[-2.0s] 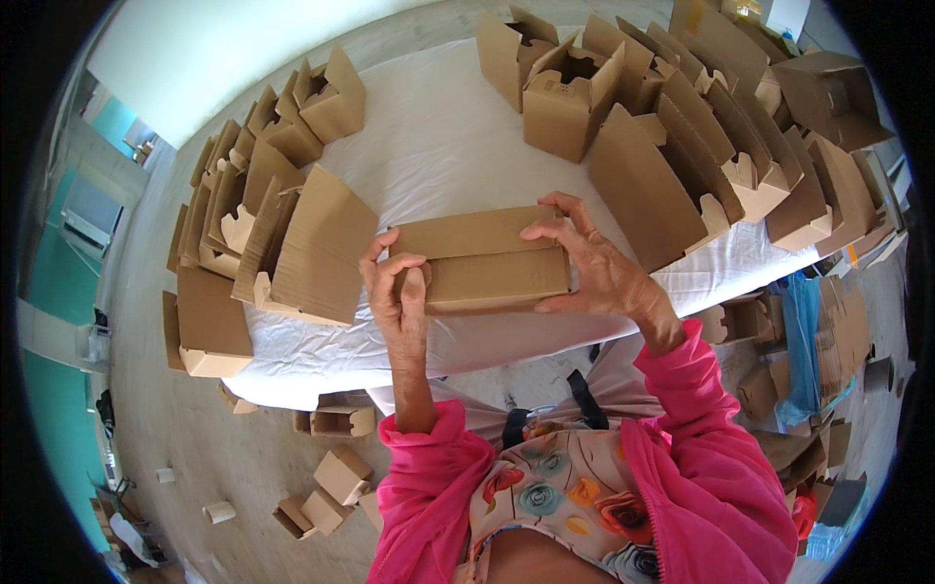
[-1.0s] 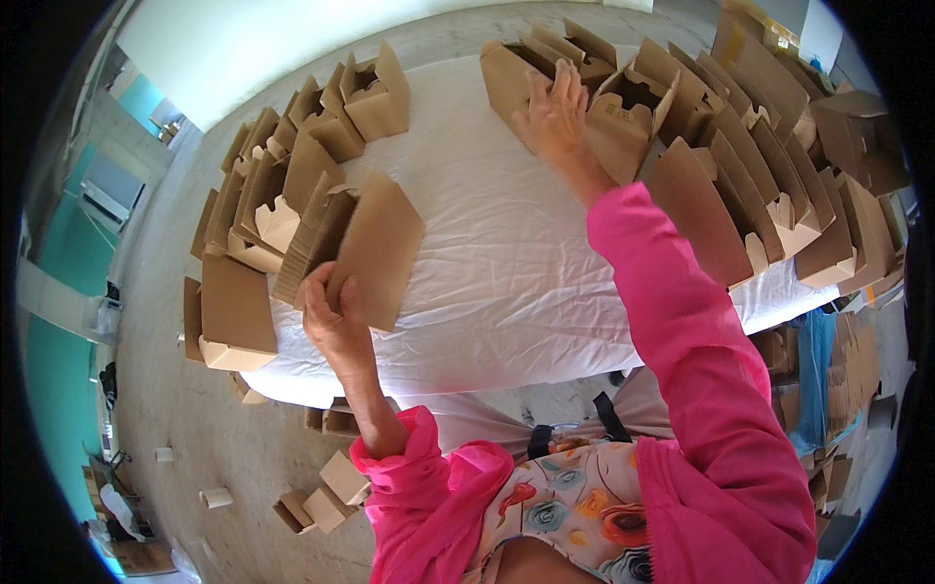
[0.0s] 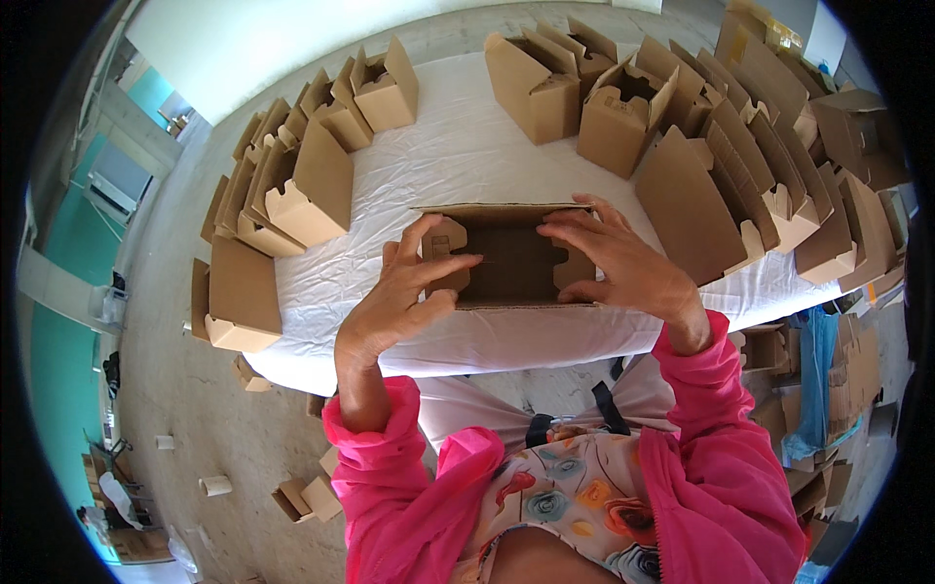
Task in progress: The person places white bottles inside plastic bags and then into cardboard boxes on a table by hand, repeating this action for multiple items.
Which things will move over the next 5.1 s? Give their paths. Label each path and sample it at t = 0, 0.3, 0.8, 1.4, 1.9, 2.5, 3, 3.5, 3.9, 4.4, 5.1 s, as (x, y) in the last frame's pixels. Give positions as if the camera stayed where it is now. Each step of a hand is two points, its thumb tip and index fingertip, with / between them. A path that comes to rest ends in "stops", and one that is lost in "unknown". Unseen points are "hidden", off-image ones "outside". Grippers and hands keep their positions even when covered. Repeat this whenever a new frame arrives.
brown cardboard box: (508, 257) (508, 253) (511, 229) (550, 214) (557, 213) (555, 229) (555, 229) (555, 229) (555, 229) (556, 288) (535, 328)
brown cardboard box: (308, 187) (308, 187) (308, 187) (308, 187) (324, 173) (332, 183) (391, 232) (365, 255) (359, 248) (376, 221) (376, 221)
white bottle in plastic bag: hidden hidden hidden hidden hidden hidden hidden hidden hidden (312, 206) (537, 308)
left hand: (449, 300)/(463, 267) (465, 297)/(467, 225) (405, 246)/(397, 207) (306, 208)/(283, 173) (303, 195)/(298, 189) (319, 193)/(301, 188) (390, 318)/(380, 260) (373, 296)/(370, 274) (359, 270)/(360, 245) (254, 283)/(248, 243) (479, 375)/(484, 332)
right hand: (567, 292)/(544, 235) (562, 297)/(533, 250) (564, 251)/(566, 227) (602, 197)/(611, 196) (619, 191)/(619, 184) (651, 249)/(651, 240) (468, 323)/(451, 296) (495, 302)/(478, 270) (473, 346)/(443, 317) (584, 301)/(587, 274) (593, 308)/(607, 290)

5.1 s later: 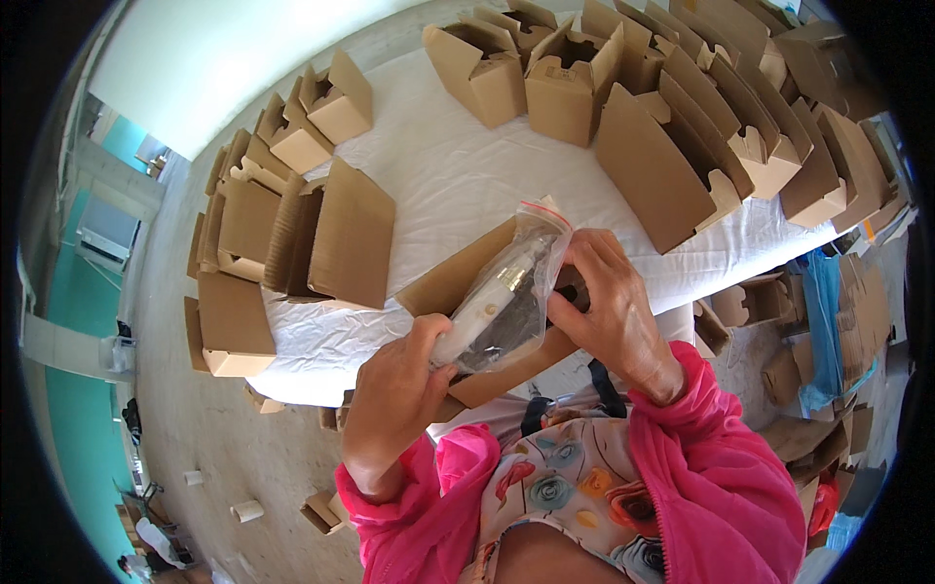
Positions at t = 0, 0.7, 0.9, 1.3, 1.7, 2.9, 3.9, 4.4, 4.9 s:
brown cardboard box: (489, 318) (508, 296) (501, 291) (502, 285) (500, 293) (610, 111) (687, 33) (702, 30) (702, 30)
brown cardboard box: (332, 237) (332, 237) (332, 237) (332, 237) (332, 237) (332, 237) (332, 237) (410, 209) (458, 199)
white bottle in plastic bag: (494, 296) (522, 280) (515, 268) (523, 273) (524, 278) hidden hidden hidden hidden
left hand: (448, 370)/(444, 327) (475, 314)/(474, 316) (472, 296)/(474, 296) (470, 259)/(483, 250) (486, 382)/(471, 350) (411, 329)/(391, 303) (315, 269)/(257, 268) (396, 289)/(380, 283) (293, 278)/(271, 263)
right hand: (554, 288)/(563, 268) (548, 284)/(543, 209) (555, 263)/(549, 222) (538, 279)/(561, 254) (549, 251)/(562, 207) (674, 237)/(725, 156) (721, 56)/(748, 36) (676, 111)/(689, 68) (523, 241)/(518, 229)

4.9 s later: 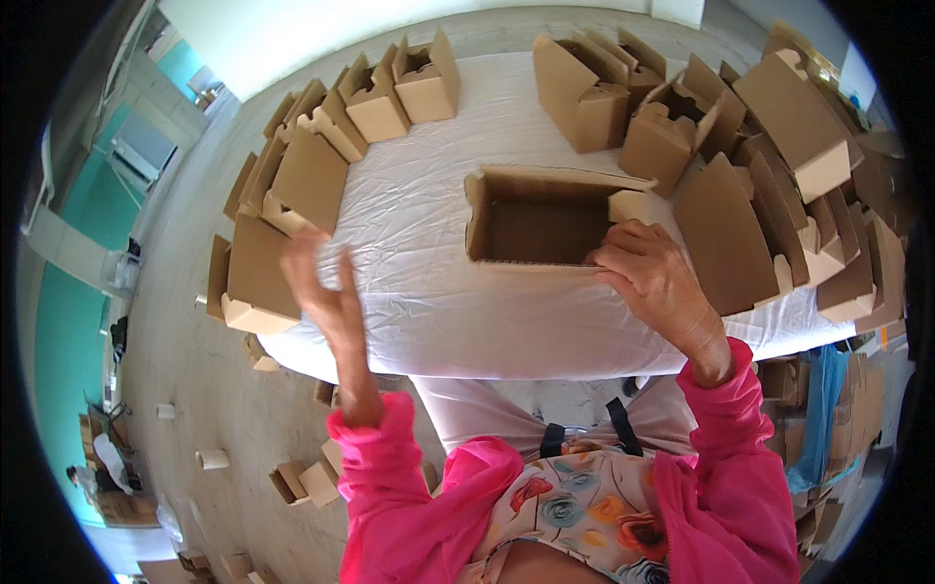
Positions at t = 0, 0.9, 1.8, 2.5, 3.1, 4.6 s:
brown cardboard box: (555, 219) (641, 210) (645, 212) (645, 212) (645, 212) (646, 223)
brown cardboard box: (256, 276) (475, 268) (472, 283) (443, 289) (475, 284) (374, 251)
white bottle in plastic bag: hidden (473, 286) hidden (475, 283) (441, 248) (622, 200)
left hand: (347, 252)/(329, 230) (427, 329)/(419, 324) (491, 299)/(513, 265) (487, 307)/(481, 261) (423, 266)/(441, 213) (583, 227)/(578, 195)
right hand: (605, 276)/(604, 264) (686, 257)/(681, 240) (550, 341)/(542, 326) (536, 309)/(534, 291) (509, 319)/(525, 261) (638, 192)/(636, 167)

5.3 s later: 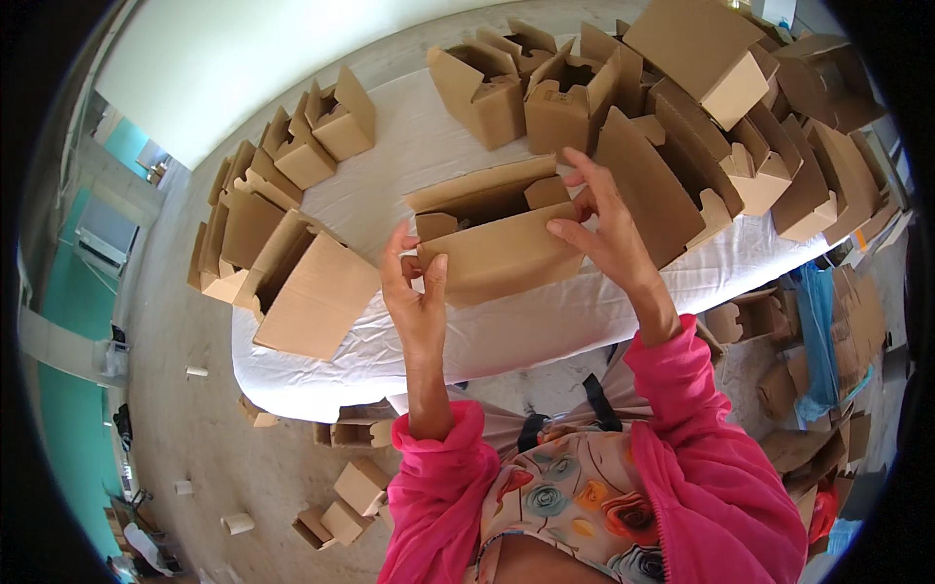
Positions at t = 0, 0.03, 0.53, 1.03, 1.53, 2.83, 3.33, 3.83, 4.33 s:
brown cardboard box: (494, 231) (493, 231) (500, 246) (487, 47) (589, 16) (599, 27) stops
brown cardboard box: (307, 286) (307, 286) (307, 286) (307, 286) (307, 286) (443, 210) (529, 200) (536, 200) (536, 200)
brown cardboard box: (245, 231) (245, 231) (245, 231) (245, 231) (245, 231) (257, 237) (299, 267) (303, 281) (289, 293)
left hand: (446, 257)/(410, 228) (445, 256)/(406, 226) (442, 253)/(440, 236) (354, 295)/(333, 274) (313, 319)/(270, 288) (251, 256)/(231, 246) (317, 292)/(311, 287) (329, 310)/(313, 301) (298, 337)/(310, 355)
right hand: (556, 224)/(564, 170) (555, 223)/(562, 169) (554, 281)/(553, 225) (519, 86)/(575, 38) (576, 6)/outside (488, 253)/(479, 241) (576, 229)/(573, 214) (458, 297)/(425, 263) (332, 351)/(307, 320)

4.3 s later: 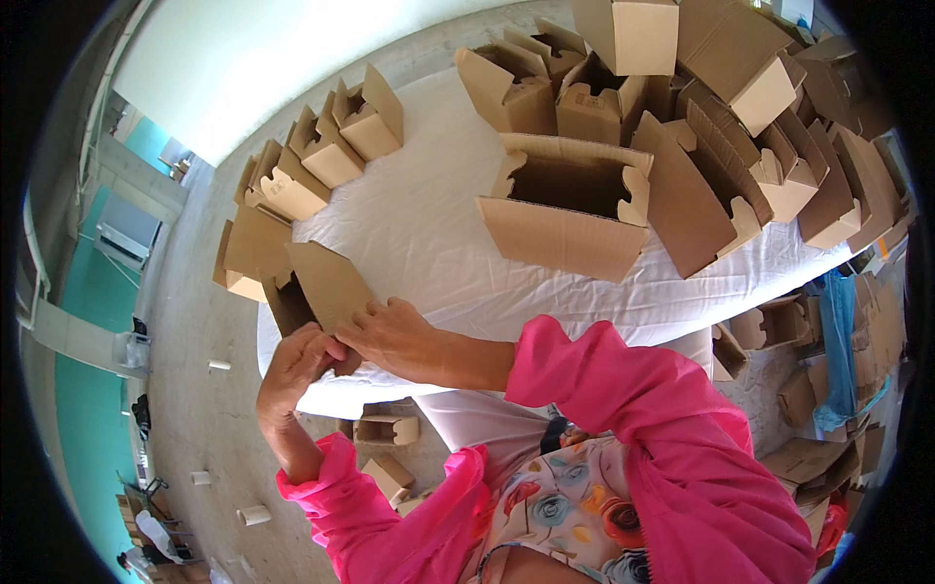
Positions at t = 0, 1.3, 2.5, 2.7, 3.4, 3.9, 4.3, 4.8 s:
brown cardboard box: (567, 204) (567, 204) (567, 225) (568, 224) (512, 257) (508, 258) (514, 274) (715, 122)
brown cardboard box: (318, 295) (307, 320) (319, 296) stops
white bottle in plastic bag: hidden hidden (571, 115) (539, 155) (512, 266) (505, 247) hidden hidden
left hand: (327, 338)/(339, 356) (323, 308)/(330, 294) (520, 187)/(511, 186) (504, 188)/(502, 194) (417, 285)/(389, 250) (447, 279)/(412, 246) (440, 285)/(447, 269) (393, 298)/(394, 288)
right hand: (361, 352)/(336, 321) (347, 359)/(326, 329) (565, 157)/(583, 101) (566, 194)/(558, 140) (599, 251)/(598, 219) (564, 245)/(569, 200) (572, 317)/(561, 251) (777, 250)/(822, 186)

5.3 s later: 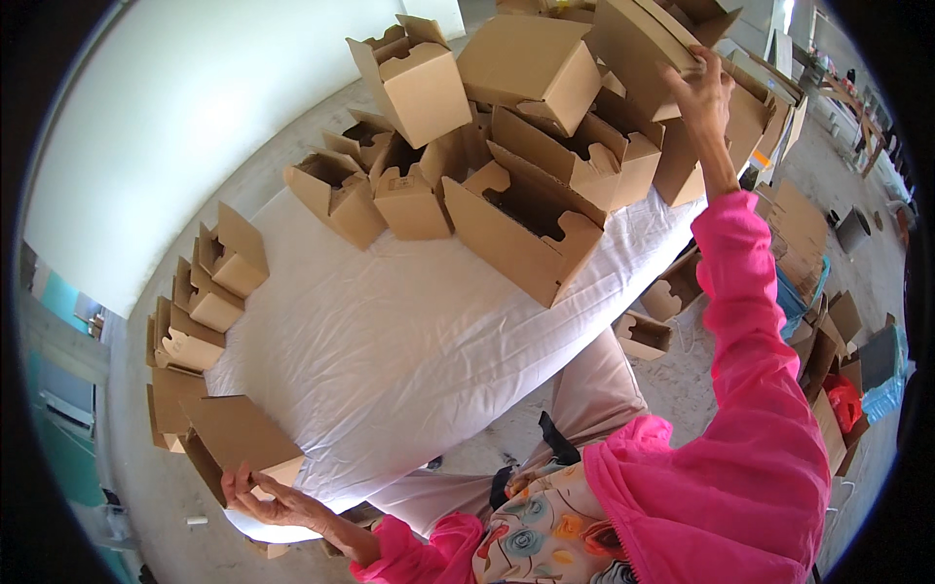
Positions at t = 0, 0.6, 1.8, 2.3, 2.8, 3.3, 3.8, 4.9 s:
brown cardboard box: (646, 48) (627, 51) (640, 11) stops
brown cardboard box: (241, 445) (243, 419) (365, 292) (372, 287) (383, 311) (386, 324) stops
brown cardboard box: (232, 251) (232, 251) (230, 255) (244, 258) (284, 363) (283, 373) (268, 390) (275, 400)
left hand: (253, 474)/(238, 464) (250, 471)/(244, 466) (233, 251)/(200, 249) (248, 262)/(242, 274) (319, 406)/(297, 388) (313, 427)/(291, 426) (289, 425)/(297, 419) (238, 443)/(209, 445)
right hand: (658, 68)/(695, 49) (636, 45)/(665, 22) (430, 315)/(424, 304) (439, 315)/(433, 302) (447, 315)/(441, 303) (401, 350)/(373, 334) (323, 430)/(296, 418) (302, 436)/(274, 413)

